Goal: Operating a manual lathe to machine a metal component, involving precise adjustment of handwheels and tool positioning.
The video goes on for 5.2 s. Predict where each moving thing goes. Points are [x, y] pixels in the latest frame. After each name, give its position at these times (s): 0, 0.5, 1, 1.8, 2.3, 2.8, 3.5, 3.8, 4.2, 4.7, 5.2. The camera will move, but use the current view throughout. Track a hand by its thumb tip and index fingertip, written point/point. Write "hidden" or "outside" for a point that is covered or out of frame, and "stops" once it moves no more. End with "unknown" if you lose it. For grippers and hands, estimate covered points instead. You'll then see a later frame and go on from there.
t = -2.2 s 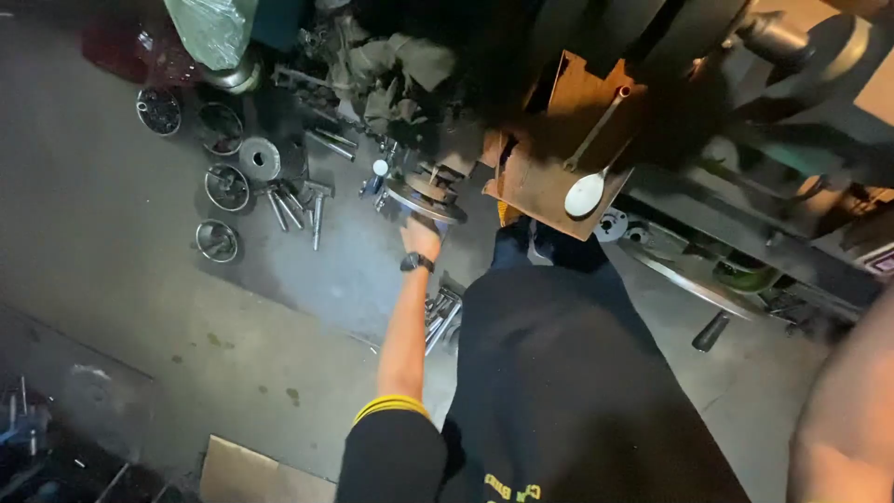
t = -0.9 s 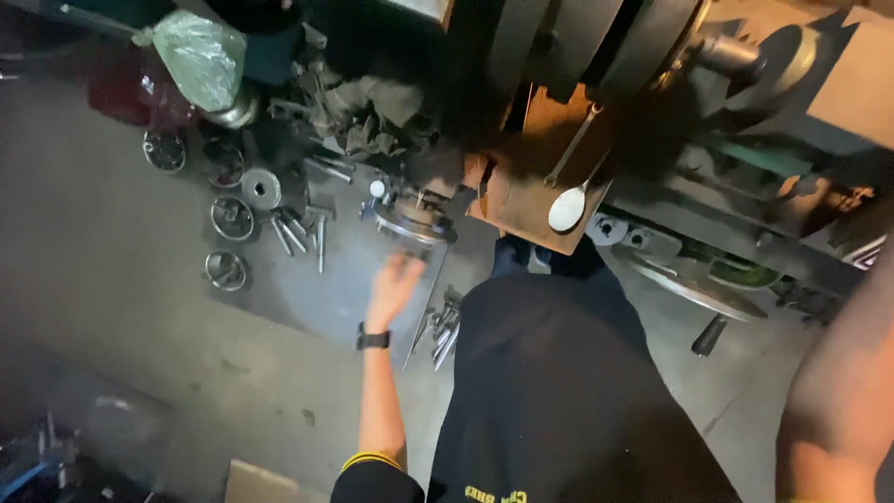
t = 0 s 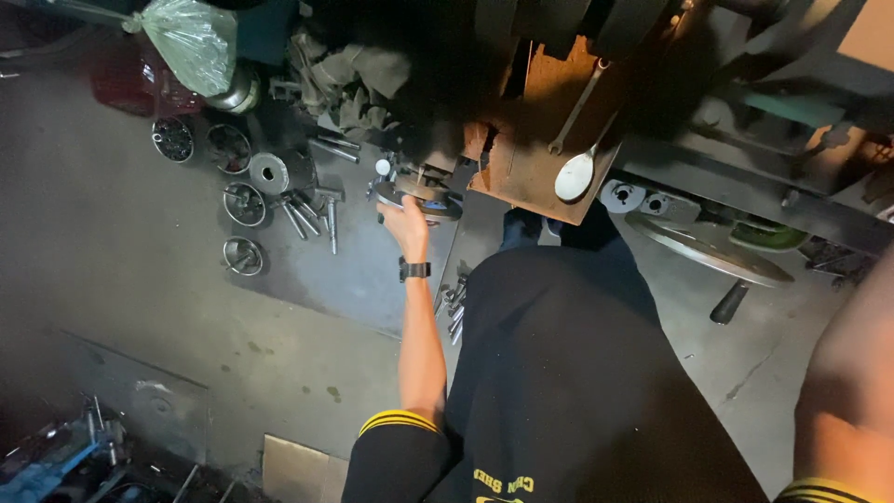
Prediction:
small metal handwheel: [422, 204] [421, 208] [435, 214] [435, 214] [417, 208] [429, 215] [471, 248] stops
round metal lathe chuck with workpiece: [562, 17] [562, 17] [562, 17] outside outside outside outside outside outside outside outside
left hand: [407, 199]/[382, 198] [391, 191]/[389, 196] [384, 180]/[354, 173] outside [393, 194]/[369, 205] [408, 191]/[364, 194] outside [452, 142]/[433, 117] outside outside outside

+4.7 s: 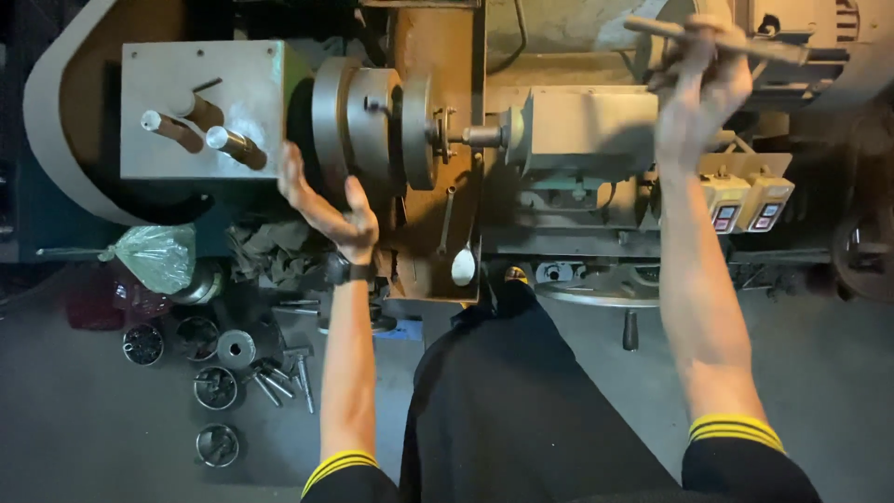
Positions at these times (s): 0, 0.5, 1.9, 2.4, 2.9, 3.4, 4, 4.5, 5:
T-handle chuck key: [712, 42] [438, 15] [624, 35] [479, 34] [435, 37] [591, 41] [612, 44] stops
left hand: [344, 167]/[295, 152] [345, 57]/[325, 75] [345, 75]/[317, 50] [340, 64]/[324, 75] [346, 59]/[327, 81] [342, 135]/[308, 119] [345, 59]/[326, 38] [350, 179]/[317, 164] [345, 64]/[325, 67]
right hand: [700, 38]/[682, 27] [426, 22]/[425, 25] [617, 27]/[615, 29] [490, 9]/[484, 1] [429, 38]/[425, 30] [592, 19]/outside [607, 36]/[625, 13] [607, 36]/[611, 22] [611, 33]/[614, 26]

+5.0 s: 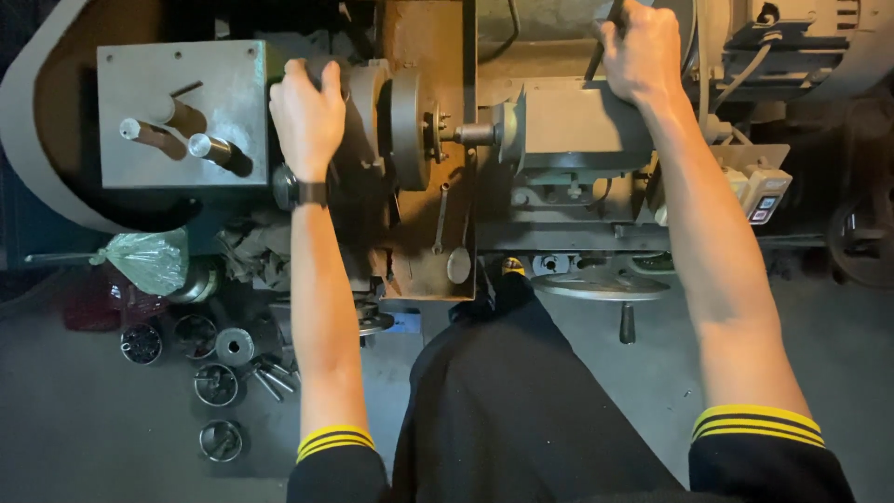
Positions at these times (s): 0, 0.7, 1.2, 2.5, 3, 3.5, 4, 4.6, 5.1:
T-handle chuck key: [608, 28] [604, 29] [605, 34] [606, 30] [612, 10] [421, 22] [573, 7] [598, 25] [600, 31]
left hand: [330, 63]/[309, 66] [322, 340]/[293, 348] [335, 325]/[311, 331] [360, 226]/[330, 220] [329, 57]/[317, 48] [335, 51]/[313, 78] [326, 91]/[313, 77] [330, 64]/[292, 31] [326, 132]/[295, 108]
right hand: [604, 23]/[607, 15] [603, 25]/[608, 13] [605, 21]/[611, 26] [607, 19]/[610, 16] outside/[604, 8] [412, 31]/[419, 39] [568, 4]/outside [591, 26]/[603, 19] [598, 22]/outside

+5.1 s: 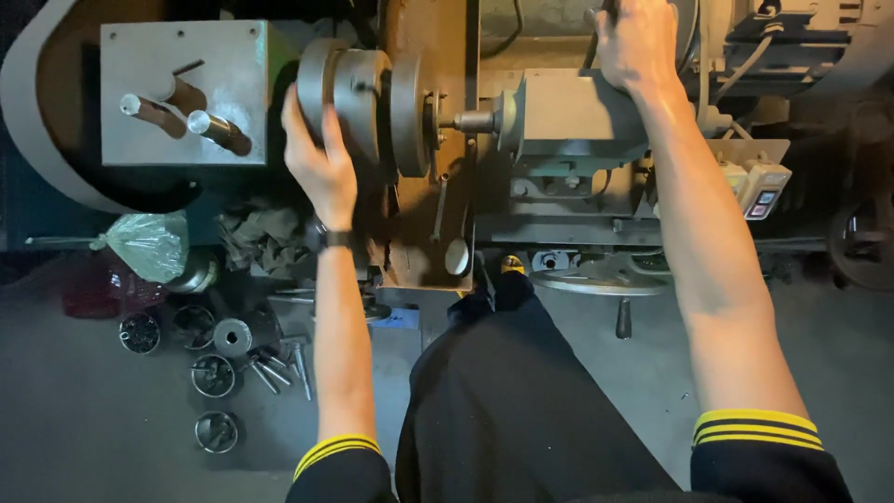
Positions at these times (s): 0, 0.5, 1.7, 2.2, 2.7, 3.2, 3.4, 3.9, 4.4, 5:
T-handle chuck key: [602, 21] [603, 13] [599, 1] [428, 29] [519, 30] [598, 30] [601, 27] [603, 29] [608, 19] [607, 22]
left hand: [326, 113]/[295, 89] [314, 123]/[274, 111] [334, 72]/[305, 47] [336, 35]/[316, 59] [330, 52]/[311, 54] [355, 206]/[320, 200] [327, 48]/[299, 24] [335, 150]/[301, 132] [325, 35]/[294, 12] [353, 194]/[322, 182]
right hand: [599, 12]/outside [594, 16]/outside [583, 1]/outside [418, 12]/[416, 15] unknown

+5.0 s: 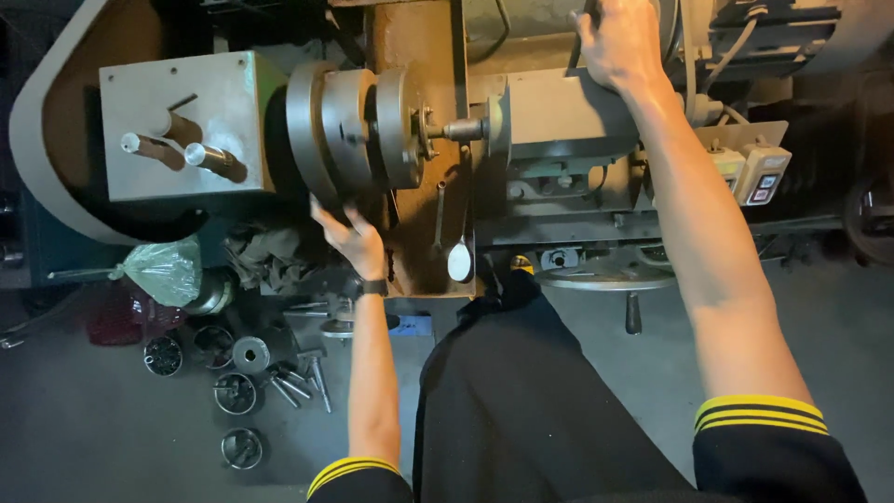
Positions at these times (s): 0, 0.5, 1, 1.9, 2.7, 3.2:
T-handle chuck key: [585, 21] [585, 17] [589, 15] [584, 8] [405, 27] hidden
left hand: [347, 209]/[317, 200] [311, 47]/[298, 36] [315, 62]/[303, 78] [310, 88]/[285, 69] [319, 54]/[301, 76] [323, 159]/[289, 145]
right hand: [581, 19]/outside [577, 12]/outside [583, 7]/outside outside [399, 21]/[403, 24] unknown

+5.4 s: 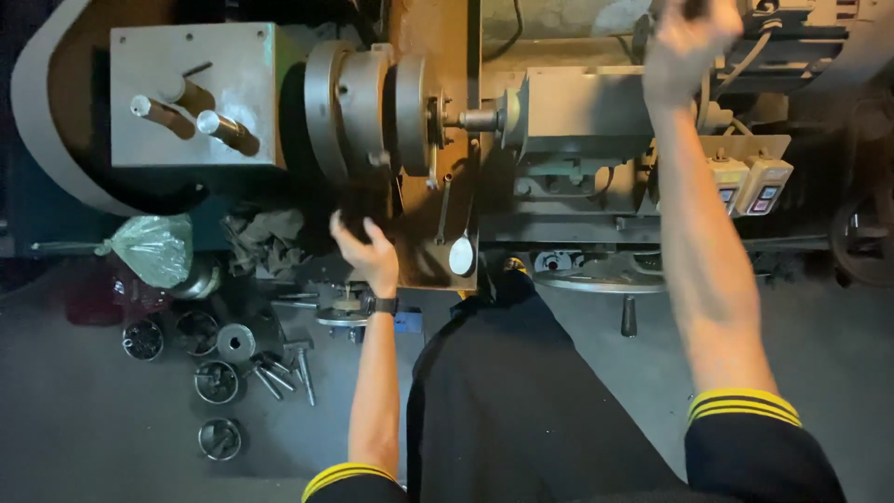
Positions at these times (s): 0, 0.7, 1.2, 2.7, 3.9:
slim metal wrench: [444, 210] [444, 210] [436, 211] [463, 153] [464, 154]
left hand: [360, 221]/[336, 209] [335, 40]/[324, 49] [330, 62]/[313, 56] [338, 146]/[301, 132] [336, 149]/[298, 131]

